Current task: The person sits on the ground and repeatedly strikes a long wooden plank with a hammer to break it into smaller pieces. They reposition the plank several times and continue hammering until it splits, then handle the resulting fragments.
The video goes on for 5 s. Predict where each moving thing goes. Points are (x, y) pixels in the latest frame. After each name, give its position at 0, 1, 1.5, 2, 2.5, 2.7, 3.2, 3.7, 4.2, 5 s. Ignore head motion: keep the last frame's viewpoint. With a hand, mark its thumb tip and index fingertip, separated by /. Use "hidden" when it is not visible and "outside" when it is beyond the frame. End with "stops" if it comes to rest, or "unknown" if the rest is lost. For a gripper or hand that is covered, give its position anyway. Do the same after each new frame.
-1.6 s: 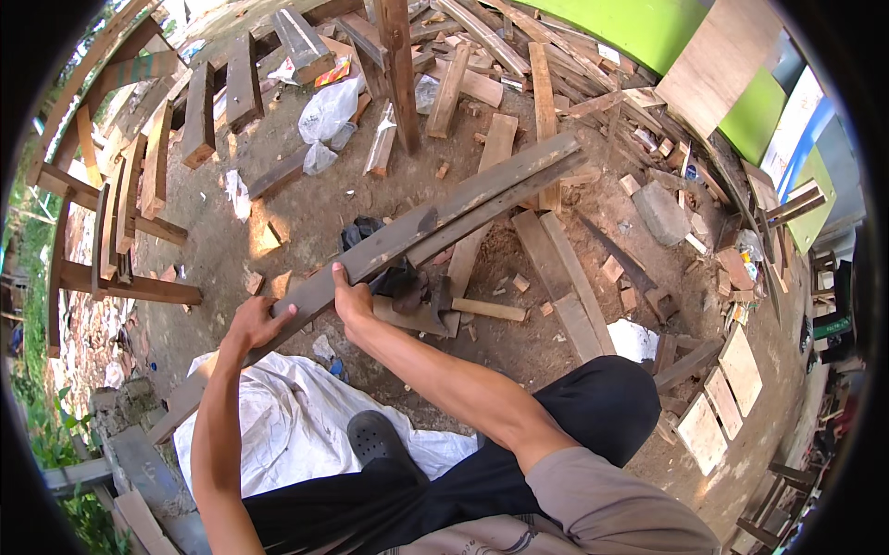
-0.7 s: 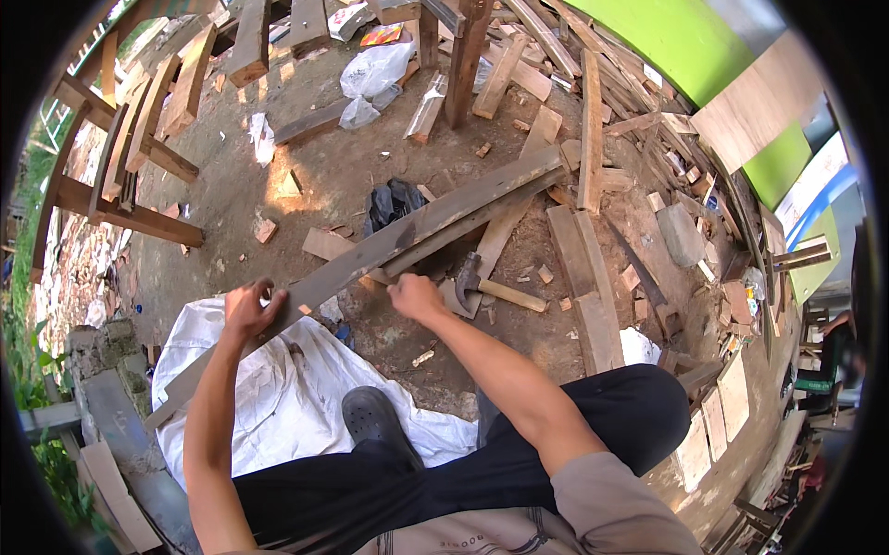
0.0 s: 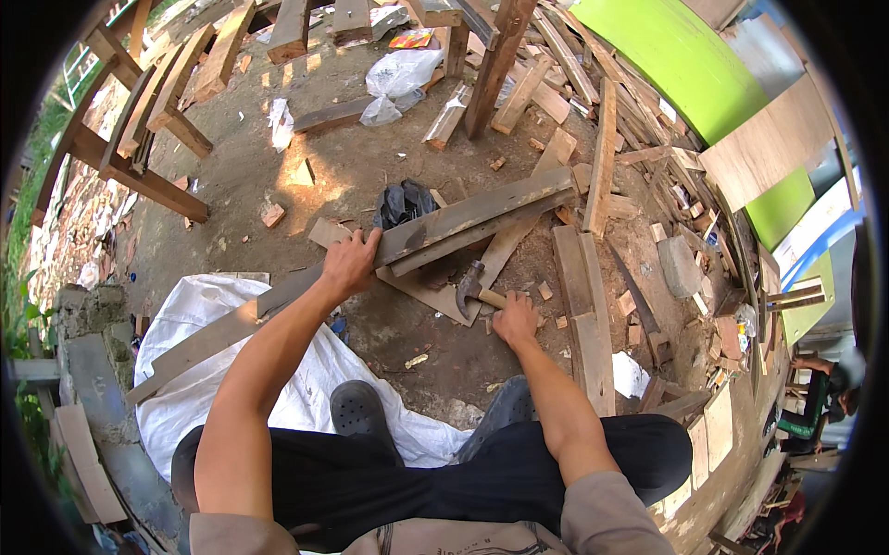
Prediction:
long weathered plank with attached strip: (378, 251) (387, 273) (387, 273) (388, 264) (363, 238) (367, 241) (364, 233) (349, 246) (356, 250) (365, 251)
claw hammer with wooden handle: (492, 298) (487, 304) (488, 304) (471, 307) (476, 299) (481, 294) (501, 294) (516, 204) (481, 236) (559, 212)
black plastic bag: (404, 204) (402, 211) (386, 177) stops
left hand: (371, 274)/(375, 231) (392, 177)/(386, 175) (424, 232)/(396, 199) (376, 293)/(370, 254) (351, 271)/(346, 231) (353, 272)/(348, 235) (362, 259)/(356, 223) (355, 269)/(343, 229) (368, 266)/(342, 246) (370, 235)/(336, 258)
right hand: (501, 313)/(511, 296) (487, 317)/(496, 299) (481, 309)/(494, 296) (468, 311)/(479, 303) (470, 305)/(485, 299) (474, 301)/(488, 300) (490, 290)/(500, 296) (485, 204)/(485, 216) (458, 237)/(470, 250) (500, 195)/(500, 222)

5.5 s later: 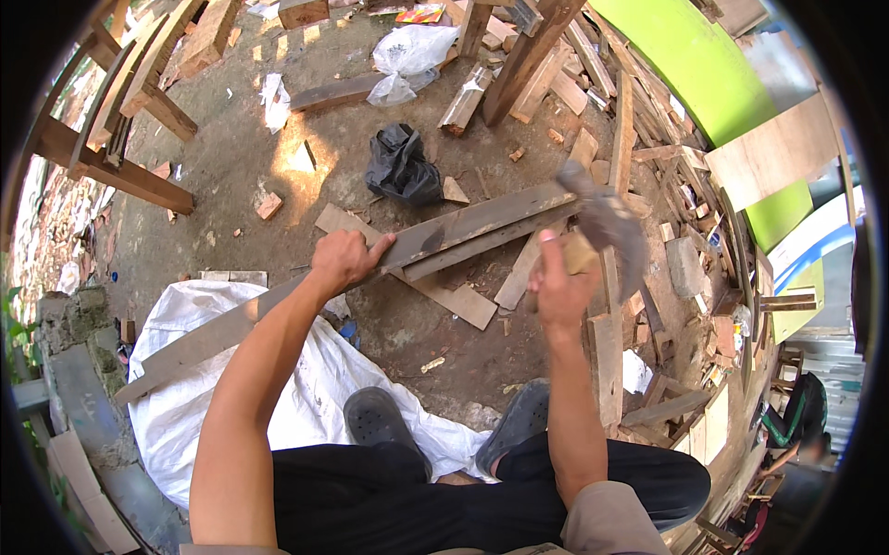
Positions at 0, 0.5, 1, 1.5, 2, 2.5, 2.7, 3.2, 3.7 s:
claw hammer with wooden handle: (581, 250) (534, 263) (484, 298) (491, 305) (489, 313) (492, 306) (495, 307) (500, 306) (634, 190)
left hand: (393, 237)/(353, 258) (394, 242)/(354, 262) (387, 239)/(349, 259) (391, 244)/(355, 248) (355, 292)/(349, 247) (351, 288)/(346, 254) (354, 291)/(345, 255) (388, 261)/(347, 260) (383, 241)/(335, 255)
right hand: (541, 240)/(538, 256) (511, 262)/(513, 283) (474, 304)/(477, 303) (475, 313)/(480, 318) (473, 319)/(478, 327) (473, 319)/(480, 316) (474, 319)/(482, 310) (483, 310)/(486, 311) (602, 196)/(604, 210)

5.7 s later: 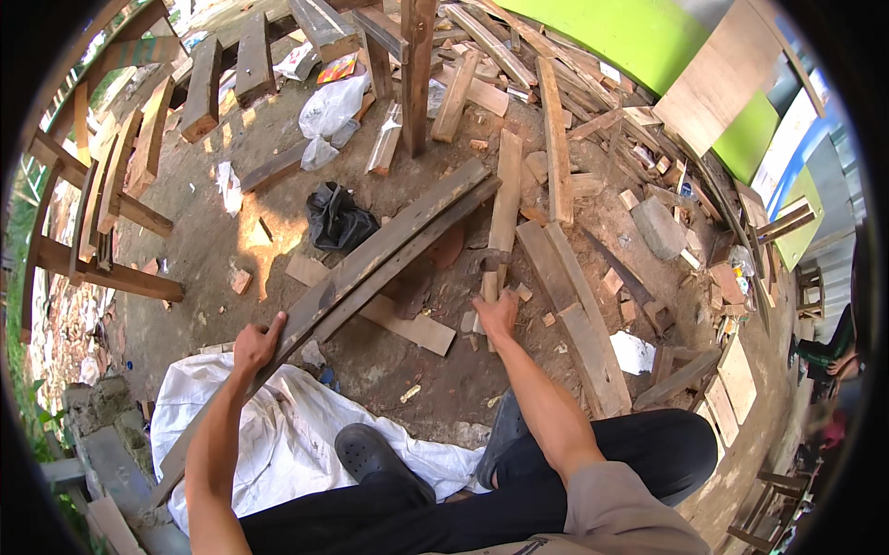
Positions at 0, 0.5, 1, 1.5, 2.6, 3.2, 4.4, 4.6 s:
long weathered plank with attached strip: (317, 301) (298, 292) (340, 283) (338, 286) (350, 299) (353, 301) (357, 305) (357, 307)
claw hammer with wooden handle: (490, 284) (532, 258) (604, 206) (513, 259) (452, 306) (445, 323) (539, 276) (471, 305)
light brown flat wooden slat: (504, 215) (551, 114) hidden hidden hidden hidden hidden hidden
left hand: (283, 313)/(270, 338) (275, 300)/(264, 326) (335, 272)/(310, 303) (340, 278)/(313, 304) (351, 283)/(323, 310) (354, 290)/(325, 315) (358, 295)/(327, 316) (362, 298)/(329, 319)
right hand: (475, 297)/(498, 294) (524, 259)/(543, 249) (581, 205)/(588, 214) (502, 260)/(503, 272) (438, 313)/(450, 317) (449, 321)/(455, 330) (487, 260)/(483, 278) (462, 315)/(466, 327)

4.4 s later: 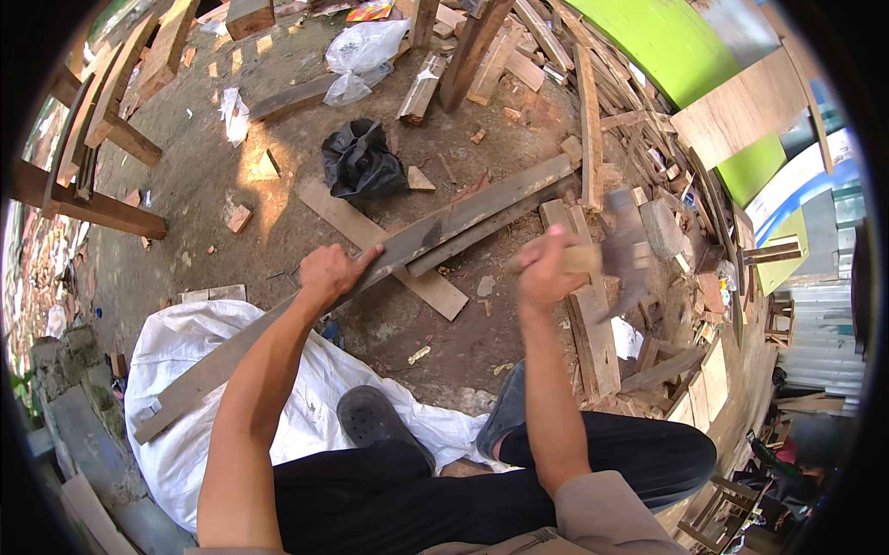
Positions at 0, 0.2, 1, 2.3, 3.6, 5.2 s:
long weathered plank with attached strip: (375, 261) (374, 263) (377, 266) (375, 265) (362, 270) (350, 266)
claw hammer with wooden handle: (586, 258) (491, 275) (580, 230) (620, 227) (490, 278) (476, 244)
left hand: (381, 250)/(337, 270) (384, 253)/(339, 273) (383, 253)/(338, 277) (380, 256)/(335, 276) (354, 298)/(349, 257) (357, 247)/(326, 275)
right hand: (538, 234)/(531, 250) (481, 283)/(482, 296) (548, 236)/(550, 251) (584, 222)/(579, 240) (473, 278)/(471, 298) (459, 261)/(467, 278)

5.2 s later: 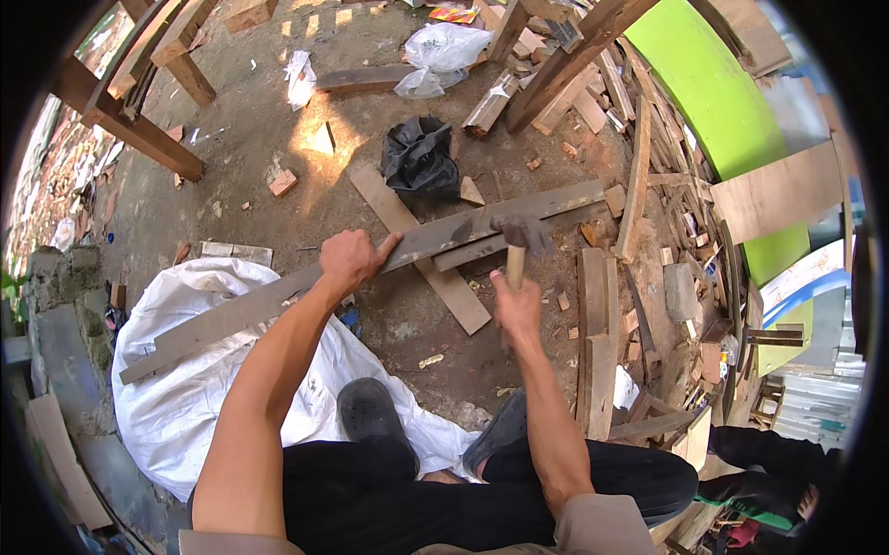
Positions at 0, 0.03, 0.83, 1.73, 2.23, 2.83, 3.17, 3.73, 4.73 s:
long weathered plank with attached strip: (386, 254) (389, 251) (391, 257) (401, 264) (405, 261) (405, 265) (398, 265) (399, 265) (417, 267)
claw hammer with wooden handle: (515, 264) (531, 255) (641, 247) (513, 300) (508, 308) (538, 318) (663, 272) (613, 275) (510, 313)
left hand: (400, 237)/(359, 256) (398, 237)/(358, 256) (404, 243)/(360, 259) (415, 246)/(370, 260) stops
right hand: (495, 276)/(498, 293) (506, 265)/(509, 285) (586, 227)/(582, 251) (497, 307)/(497, 321) (510, 302)/(506, 314) (534, 298)/(528, 310) (632, 261)/(624, 277) (581, 275)/(581, 289) (513, 306)/(510, 313)

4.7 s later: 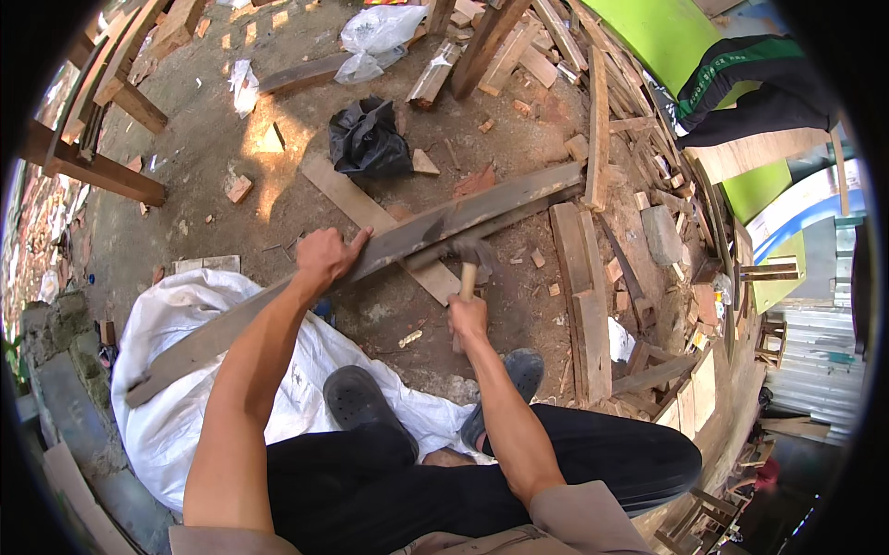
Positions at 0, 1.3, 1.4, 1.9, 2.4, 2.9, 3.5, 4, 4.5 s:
long weathered plank with attached strip: (367, 254) (370, 244) (374, 240) (326, 235) (323, 246) (322, 249) (325, 250) (346, 242) (347, 252)
claw hammer with wooden handle: (468, 280) (472, 290) (472, 292) (585, 261) (584, 262) (574, 229) (577, 192) (605, 159) (602, 171)
left hand: (357, 232)/(323, 257) (396, 272)/(360, 232) (394, 270)/(358, 234) (319, 274)/(283, 248) (312, 285)/(285, 257) (311, 286)/(282, 254) (321, 284)/(289, 256) (357, 243)/(312, 253) (354, 255)/(311, 265)
right hand: (470, 272)/(469, 280) (452, 301)/(457, 310) (453, 300)/(456, 310) (569, 263)/(586, 270) (574, 275)/(589, 275) (569, 240)/(584, 244) (559, 198)/(564, 214) (583, 163)/(586, 183) (586, 174)/(585, 195)

